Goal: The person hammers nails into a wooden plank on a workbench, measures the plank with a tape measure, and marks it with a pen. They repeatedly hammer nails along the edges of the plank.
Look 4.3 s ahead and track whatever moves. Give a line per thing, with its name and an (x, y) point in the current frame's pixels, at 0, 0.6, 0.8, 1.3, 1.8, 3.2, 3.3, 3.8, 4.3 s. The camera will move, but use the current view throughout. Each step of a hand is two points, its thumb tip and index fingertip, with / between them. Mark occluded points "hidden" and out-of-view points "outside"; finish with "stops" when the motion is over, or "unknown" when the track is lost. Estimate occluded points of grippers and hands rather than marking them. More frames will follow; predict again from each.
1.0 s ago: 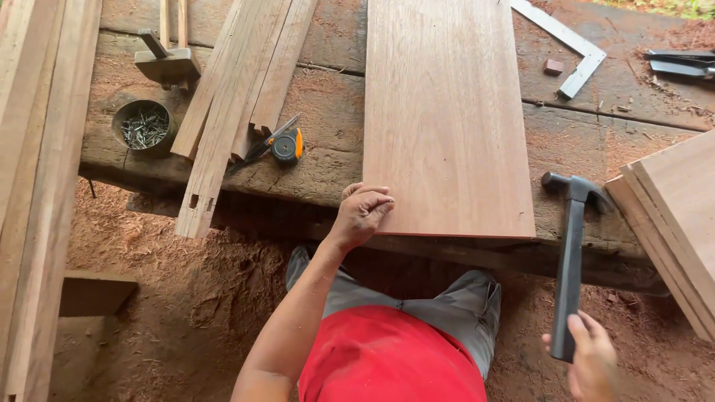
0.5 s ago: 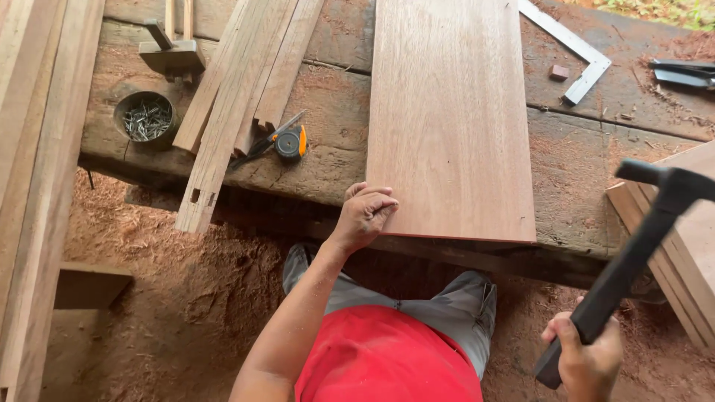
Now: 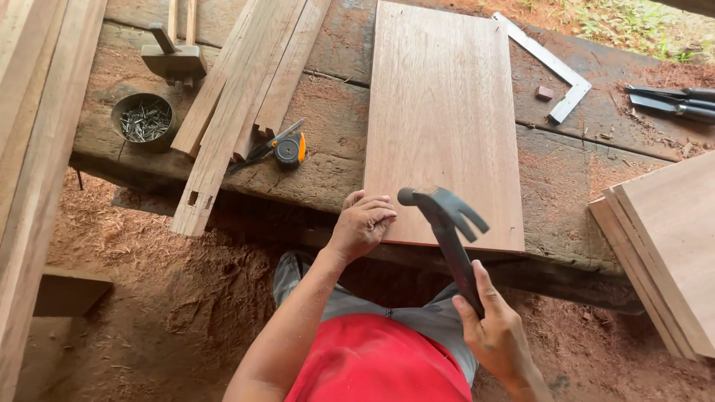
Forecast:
black claw hammer: (456, 252) (440, 255) (482, 257) (435, 243) (424, 238) (517, 243) (553, 238) (607, 250) (607, 250)
wide rectangular wooden plank: (444, 121) (444, 121) (444, 121) (444, 121) (444, 121) (444, 121) (444, 121) (444, 121) (435, 148)
left hand: (390, 221)/(393, 220) (387, 218)/(392, 216) (367, 195)/(374, 183) (384, 163)/(366, 138) (382, 162)/(364, 137) (378, 161)/(359, 137) (380, 162)/(361, 137) (374, 225)/(362, 207) (377, 238)/(372, 228)
right hand: (459, 300)/(480, 262) (449, 303)/(463, 263) (473, 303)/(497, 266) (449, 290)/(463, 250) (444, 284)/(454, 248) (510, 283)/(537, 259) (540, 276)/(566, 257) (545, 234)/(557, 222) (500, 243)/(524, 229)

